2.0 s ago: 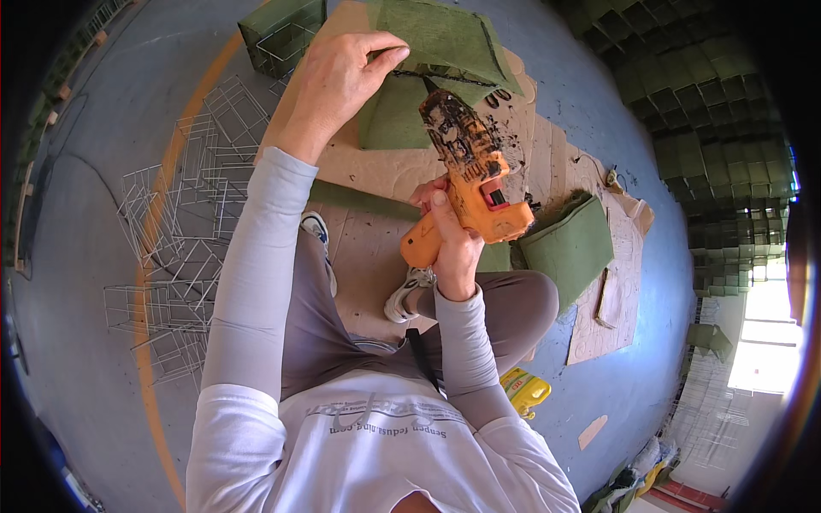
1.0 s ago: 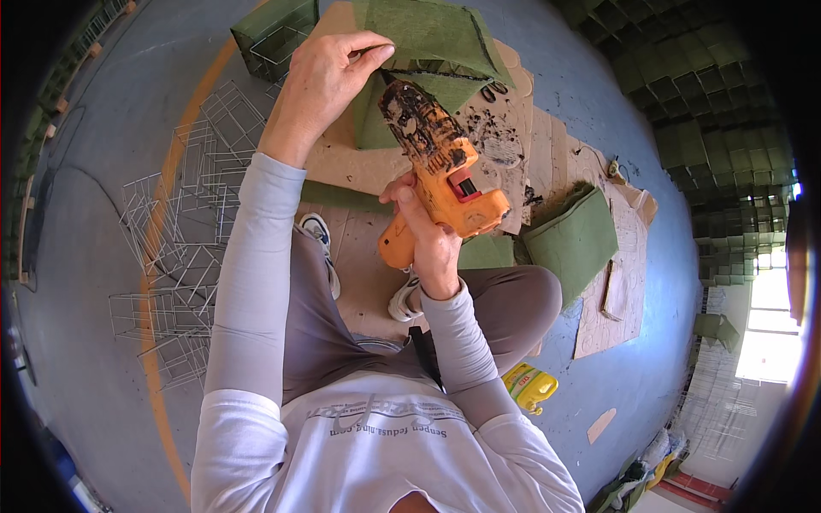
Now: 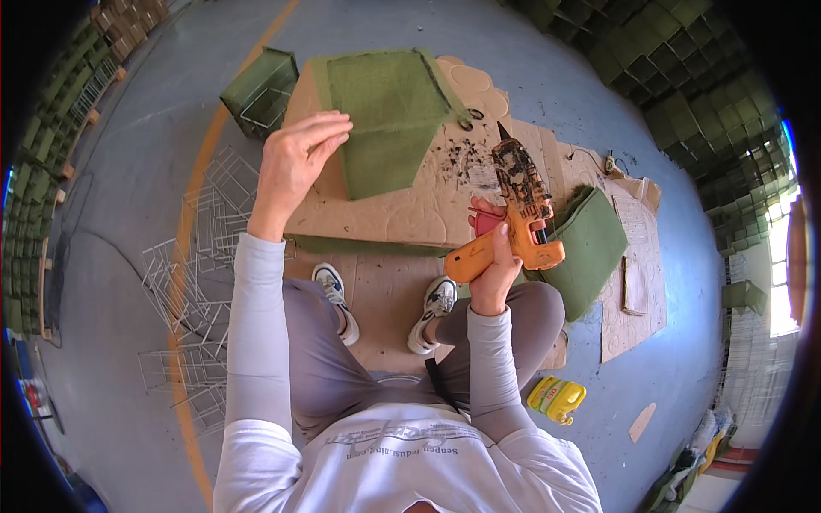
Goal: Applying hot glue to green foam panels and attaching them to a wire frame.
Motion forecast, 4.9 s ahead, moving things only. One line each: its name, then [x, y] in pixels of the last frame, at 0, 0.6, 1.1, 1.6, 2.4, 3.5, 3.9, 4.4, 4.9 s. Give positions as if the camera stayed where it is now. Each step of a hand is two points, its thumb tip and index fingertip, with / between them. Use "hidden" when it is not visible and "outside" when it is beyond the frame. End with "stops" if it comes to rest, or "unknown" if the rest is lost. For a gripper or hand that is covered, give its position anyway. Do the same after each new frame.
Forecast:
orange hot glue gun: [523, 212] [482, 198] [473, 198] stops
left hand: [342, 136]/[346, 122] [344, 150]/[349, 137] [339, 150]/[348, 135] [338, 150]/[346, 139] [325, 154]/[339, 140] [337, 148]/[334, 135] [323, 83]/[312, 87] [323, 86]/[322, 89] [320, 91]/[322, 90]
right hand: [501, 221]/[504, 202] [483, 193]/[473, 190] [471, 203]/[471, 217] [454, 119]/[445, 135] [444, 126]/[438, 138] [451, 99]/[434, 104] [446, 98]/[428, 104] [449, 96]/[430, 101] [441, 100]/[425, 102]

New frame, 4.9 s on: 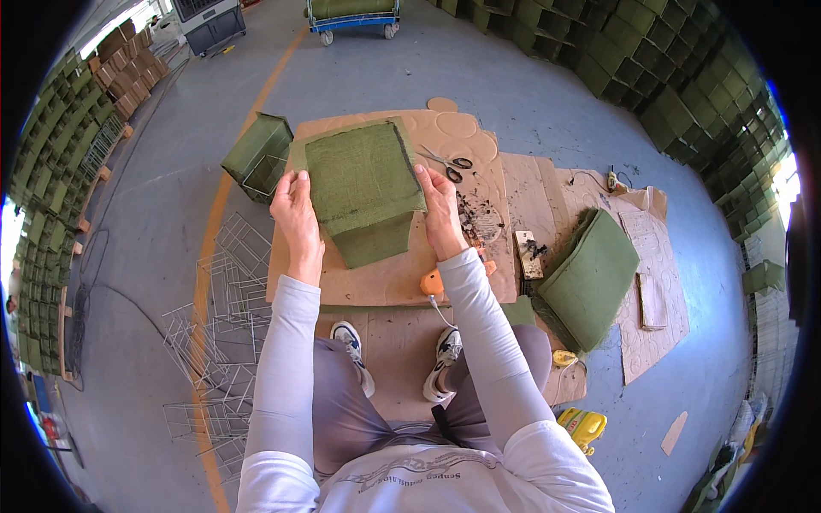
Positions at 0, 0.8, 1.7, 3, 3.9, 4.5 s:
left hand: [304, 173]/[307, 170] [303, 176]/[305, 170] [306, 178]/[310, 172] [311, 181]/[311, 174] [280, 180]/[302, 181] [391, 207]/[404, 220]
right hand: [418, 167]/[405, 169] [413, 142]/[402, 155] [403, 133]/[395, 143] [394, 122]/[386, 130] [437, 187]/[425, 199] [415, 199]/[409, 204]

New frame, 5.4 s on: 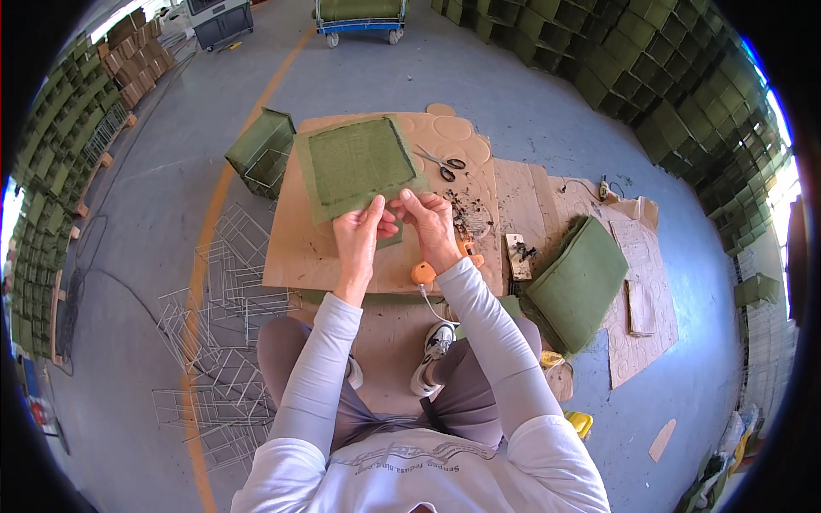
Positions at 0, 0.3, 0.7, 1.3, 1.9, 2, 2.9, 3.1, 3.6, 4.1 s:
left hand: [377, 197]/[387, 207] [365, 198]/[376, 208] [366, 198]/[378, 206] [344, 204]/[357, 213] [338, 205]/[351, 219] [340, 203]/[351, 216] [336, 214]/[334, 231] [342, 228]/[333, 208] [367, 235]/[375, 230] [361, 208]/[374, 216]
right hand: [403, 192]/[398, 197] [384, 196]/[381, 204] [382, 194]/[381, 205] [359, 203]/[359, 212] [351, 201]/[354, 213] [351, 198]/[354, 212] [379, 206]/[379, 220] [427, 200]/[424, 189] [459, 171]/[430, 185] [415, 204]/[410, 212]

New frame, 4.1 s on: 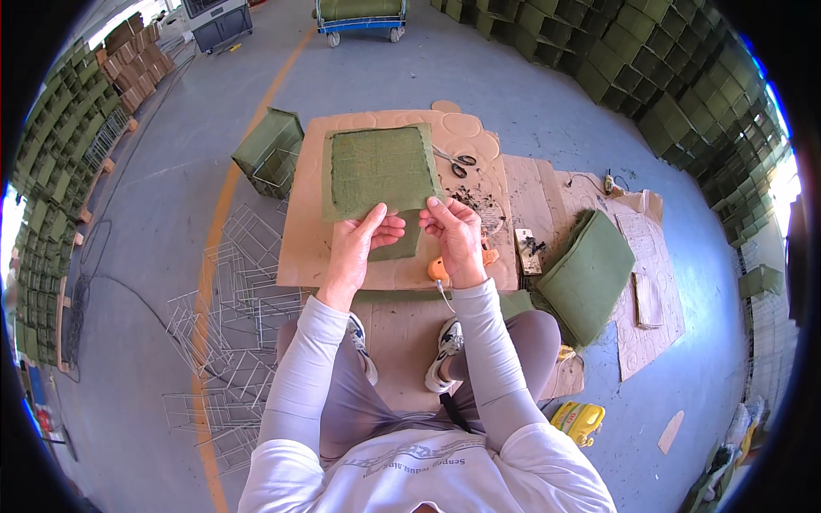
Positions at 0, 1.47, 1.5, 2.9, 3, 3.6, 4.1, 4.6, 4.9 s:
orange hot glue gun: [482, 253] [478, 238] [483, 234] [483, 168] [486, 172] [529, 202] [476, 275] [411, 273] [411, 271]
left hand: [380, 204]/[393, 212] [379, 214]/[382, 203] [377, 214]/[380, 202] [369, 215]/[374, 199] [368, 214]/[373, 199] [379, 200]/[382, 188] [360, 197]/[359, 188] [353, 194]/[356, 187] [353, 196]/[356, 190]
right hand: [433, 199]/[428, 207] [466, 262]/[488, 262] [468, 259]/[485, 259] [489, 209]/[492, 202] [493, 216]/[495, 209] [525, 251]/[522, 232] [454, 310]/[455, 283] [390, 310]/[392, 293] [389, 307]/[393, 294]

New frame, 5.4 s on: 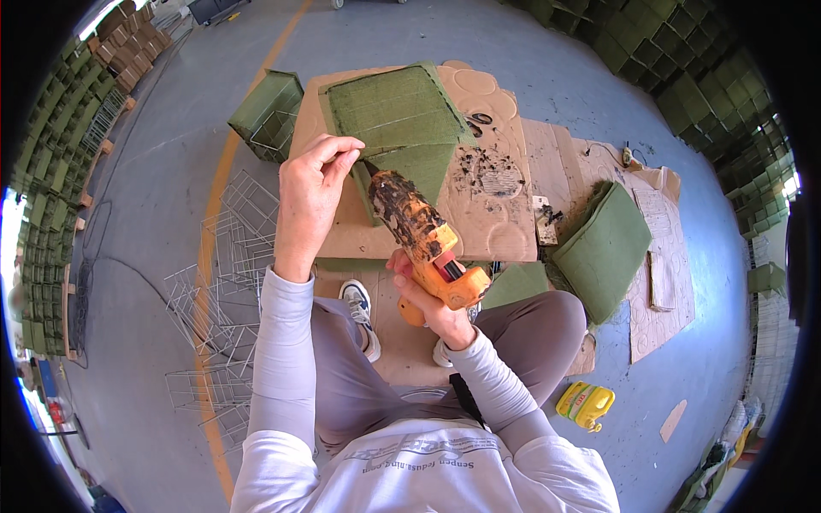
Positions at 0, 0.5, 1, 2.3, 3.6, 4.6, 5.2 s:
orange hot glue gun: [425, 241] [421, 240] [423, 240] [434, 237] [442, 235] [448, 232] [455, 230]
left hand: [355, 151]/[355, 145] [355, 151]/[355, 146] [358, 152]/[357, 147] [365, 152]/[360, 148] [366, 148]/[359, 146] [373, 143]/[367, 141] [373, 144]/[367, 140]
right hand: [395, 279]/[402, 268] [391, 281]/[398, 270] [393, 280]/[399, 271] [402, 275]/[407, 265] [409, 272]/[416, 260] [413, 266]/[419, 259] [420, 263]/[426, 254]

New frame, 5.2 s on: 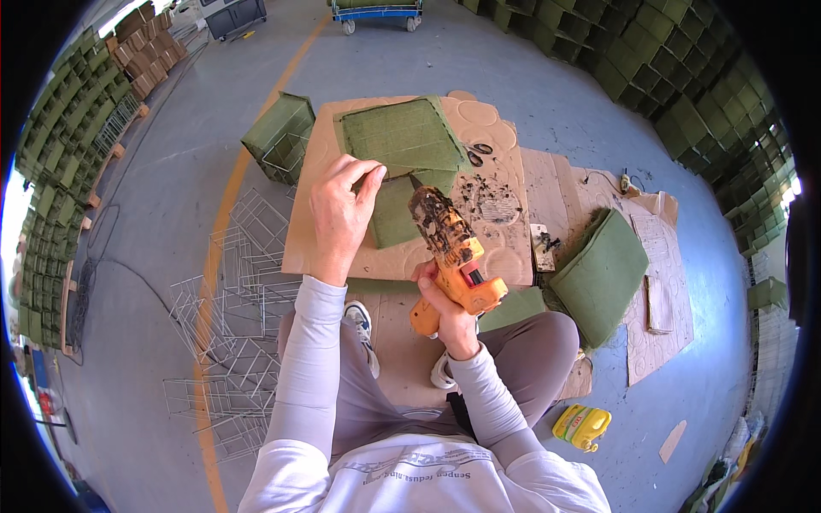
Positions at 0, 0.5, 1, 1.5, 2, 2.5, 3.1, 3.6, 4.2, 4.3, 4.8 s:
orange hot glue gun: [454, 251] [454, 253] [464, 249] [465, 249] [476, 246] [486, 242] [505, 233] [507, 239] stops
green foam-covered wire frame box: [402, 160] [400, 158] [400, 158] [399, 159] [404, 157] [404, 156] [414, 170] [420, 192] stops
left hand: [382, 170]/[376, 167] [382, 171]/[377, 167] [382, 170]/[376, 168] [396, 176]/[386, 171] [402, 167]/[394, 167] [405, 163]/[395, 163] [418, 152]/[406, 151] [413, 150]/[402, 157] stops

